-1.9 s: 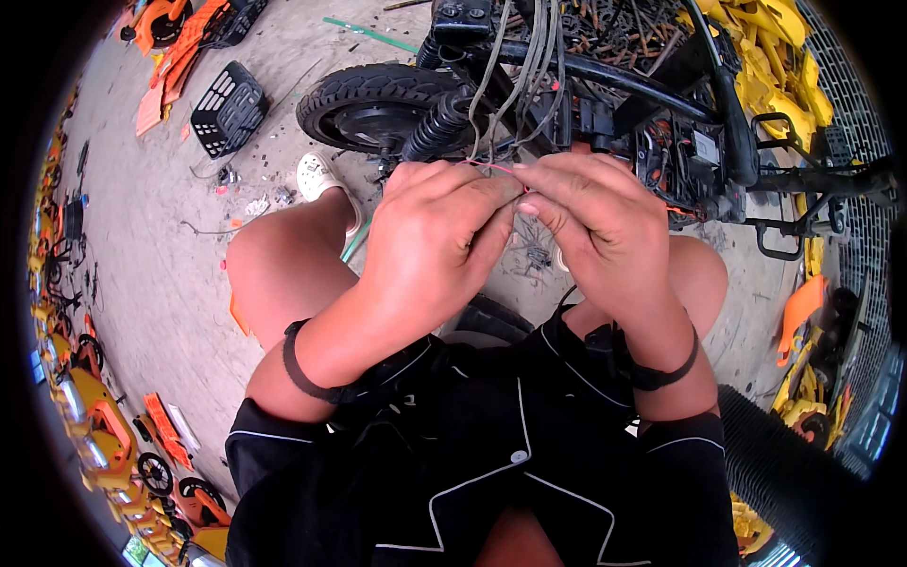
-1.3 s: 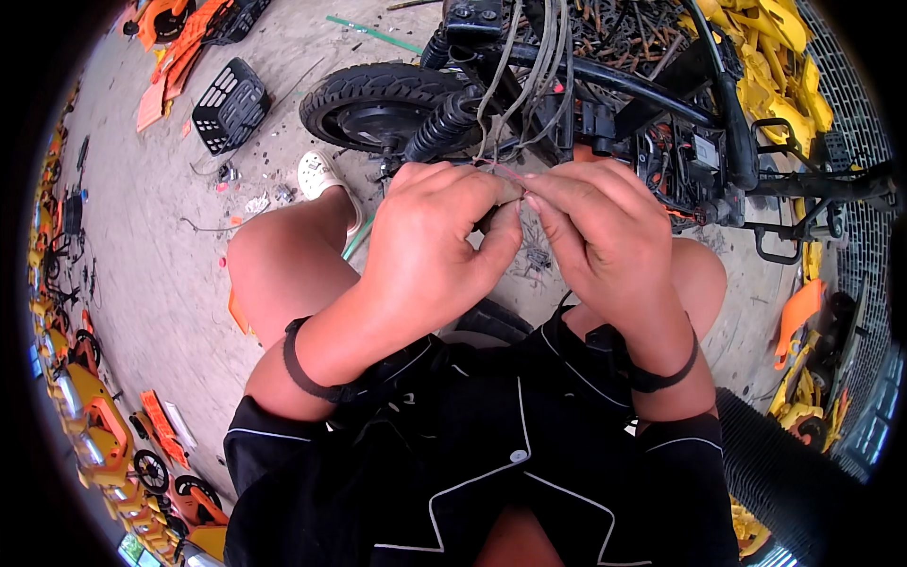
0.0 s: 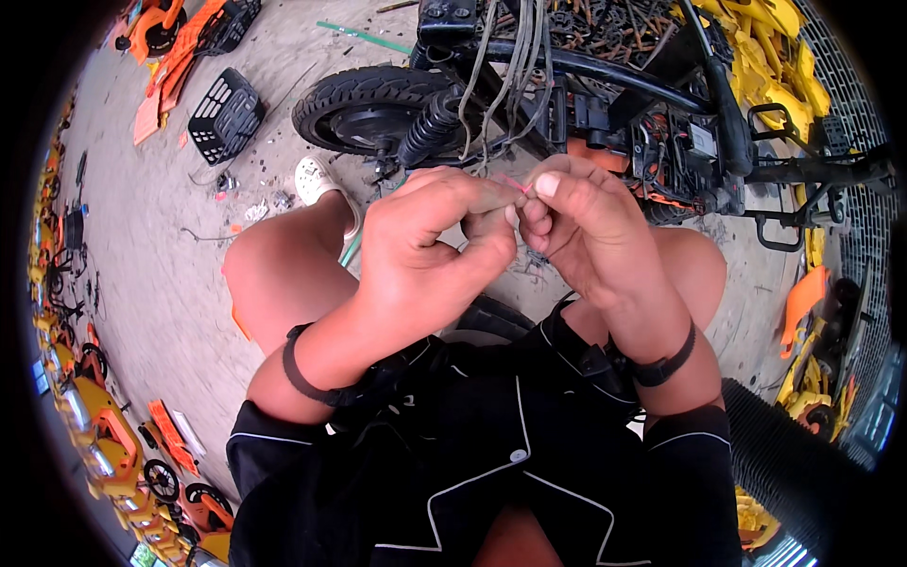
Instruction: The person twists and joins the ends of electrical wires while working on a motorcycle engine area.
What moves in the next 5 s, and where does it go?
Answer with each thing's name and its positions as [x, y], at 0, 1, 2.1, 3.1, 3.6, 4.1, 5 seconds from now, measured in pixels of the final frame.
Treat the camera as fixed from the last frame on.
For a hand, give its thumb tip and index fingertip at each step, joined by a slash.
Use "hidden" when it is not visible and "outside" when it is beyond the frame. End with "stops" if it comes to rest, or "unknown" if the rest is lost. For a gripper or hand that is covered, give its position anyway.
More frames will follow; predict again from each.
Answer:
thin red electrical wire: [520, 189] [505, 168] [507, 187] [525, 186] [529, 214] [496, 177] [534, 180]
left hand: [499, 223]/[509, 210] [499, 200]/[507, 185] [495, 203]/[502, 188] [500, 225]/[506, 208] [508, 232]/[512, 222] [485, 200]/[491, 188] [503, 209]/[516, 223]
right hand: [541, 181]/[525, 187] [513, 200]/[515, 175] [515, 196]/[518, 173] [531, 167]/[527, 166] [559, 131]/[551, 128] [546, 203]/[541, 176] [573, 153]/[565, 137]

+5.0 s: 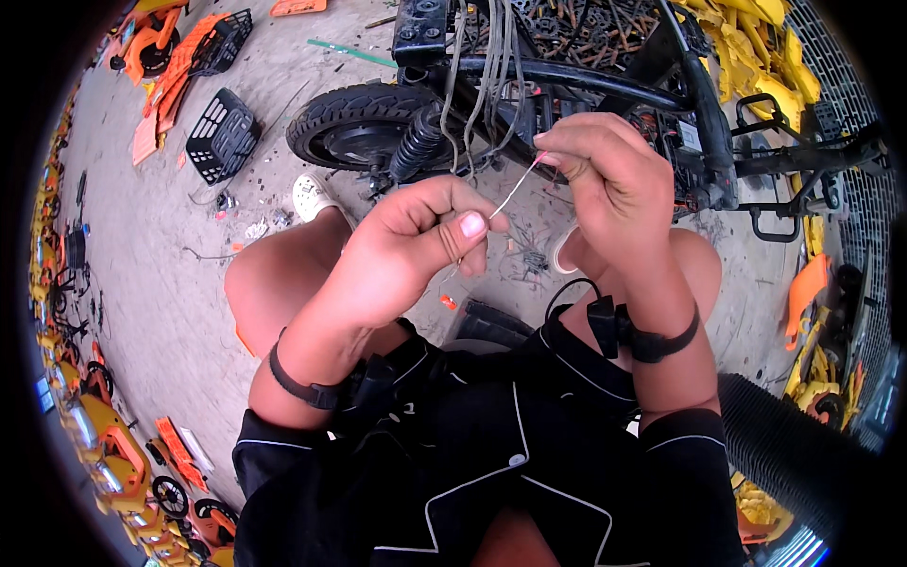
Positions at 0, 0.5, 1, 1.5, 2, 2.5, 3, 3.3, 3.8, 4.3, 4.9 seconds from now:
thin red electrical wire: [514, 189] [502, 186] [498, 194] [492, 198] [469, 183] [452, 166] [450, 177] [457, 193] [456, 188] [454, 180] [458, 166]
left hand: [484, 218]/[499, 231] [457, 186]/[502, 202] [487, 208]/[510, 202] [482, 218]/[503, 213] [463, 210]/[483, 197] [461, 208]/[468, 185] [455, 222]/[452, 204] [448, 228]/[450, 221] [451, 226]/[453, 213] [449, 217]/[456, 200] [452, 209]/[463, 186]
right hand: [553, 159]/[543, 144] [535, 158]/[530, 142] [519, 187]/[509, 176] [499, 192]/[493, 178] [481, 187]/[468, 162] [479, 202]/[473, 175] [479, 209]/[474, 188] [481, 219]/[478, 200] [475, 212]/[468, 190] [477, 209]/[468, 182] [473, 196]/[464, 181]

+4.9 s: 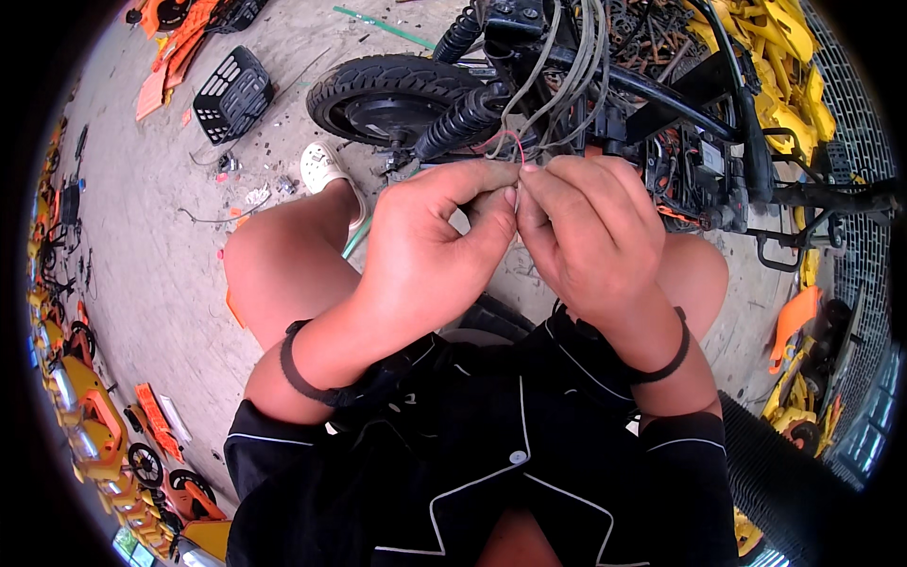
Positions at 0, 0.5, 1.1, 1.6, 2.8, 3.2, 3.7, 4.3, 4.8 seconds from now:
thin red electrical wire: [522, 156] [525, 188] [532, 180] [529, 180] [519, 152] [520, 145] [526, 154] [537, 183] [529, 181]
left hand: [507, 199]/[521, 176] [507, 204]/[526, 184] [518, 210]/[528, 189] [532, 200]/[538, 179] [515, 194]/[524, 169] [514, 195]/[522, 166] [509, 195]/[520, 175] [520, 216]/[535, 196] [521, 202]/[527, 185]
right hand: [530, 189]/[532, 173] [535, 191]/[540, 184] [538, 179]/[537, 169] [535, 197]/[538, 177] [524, 199]/[524, 165] [535, 192]/[526, 160] [528, 195]/[532, 173] [552, 178]/[544, 185] [582, 200]/[579, 197]

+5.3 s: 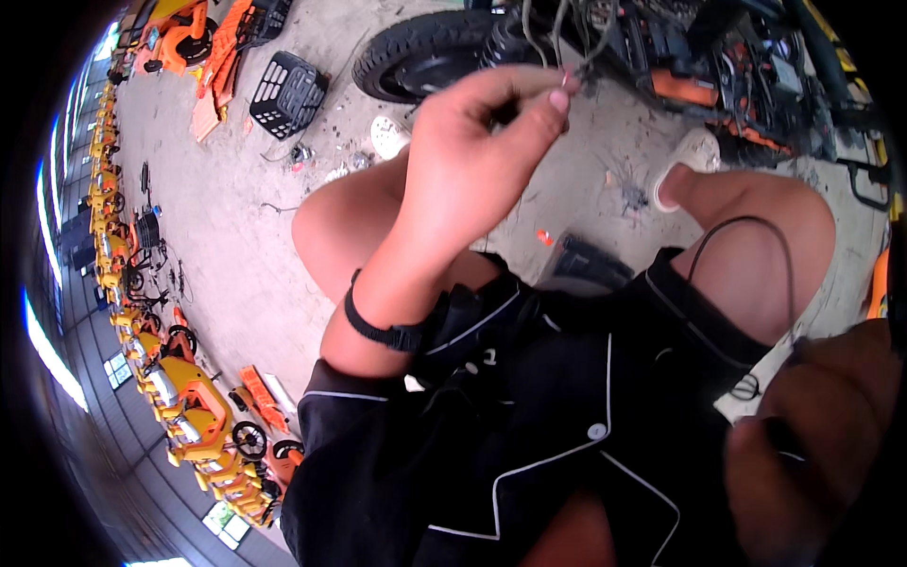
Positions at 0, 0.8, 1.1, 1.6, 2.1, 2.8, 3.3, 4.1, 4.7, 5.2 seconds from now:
thin red electrical wire: [565, 81] hidden hidden hidden [533, 80] [547, 69] [571, 44] [565, 54] hidden hidden
left hand: [565, 100]/[569, 85] [565, 100]/[569, 83] [572, 101]/[575, 84] [573, 103]/[577, 87] [533, 102]/[536, 83] [541, 93]/[545, 73] [561, 63]/[557, 46] [562, 73]/[566, 62] [519, 86]/[524, 75] [559, 75]/[560, 64]
right hand: [691, 384]/[665, 372] [649, 375]/[613, 362] [637, 409]/[601, 401] [609, 368]/[564, 356] [732, 294]/[714, 273] [643, 185]/[631, 157] [550, 353]/[547, 328] [577, 358]/[565, 334] [563, 333]/[545, 310] [569, 344]/[551, 321]

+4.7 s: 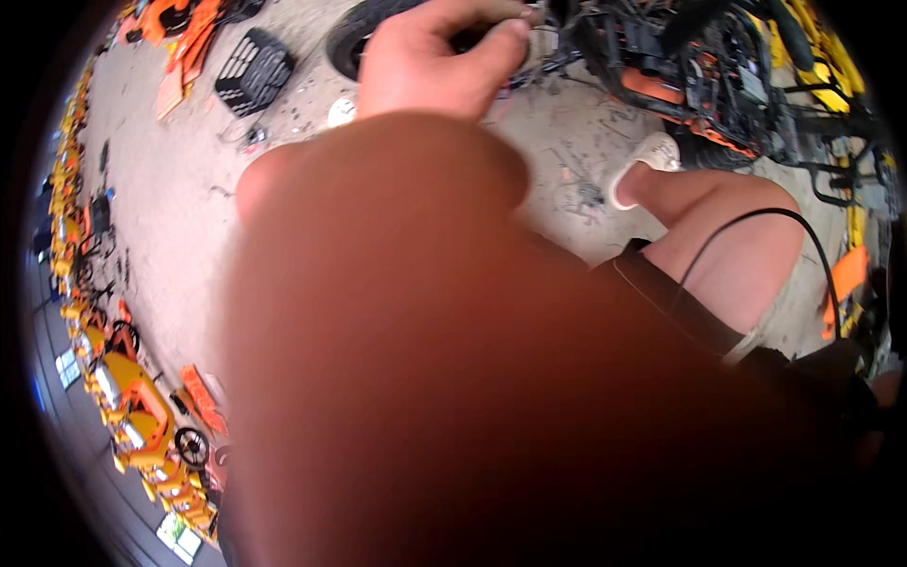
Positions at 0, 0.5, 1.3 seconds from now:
left hand: [508, 33]/[511, 29] [548, 26]/[548, 22] [532, 51]/[529, 39]
right hand: [540, 284]/[521, 257] [547, 297]/[528, 267] [632, 355]/[613, 322]

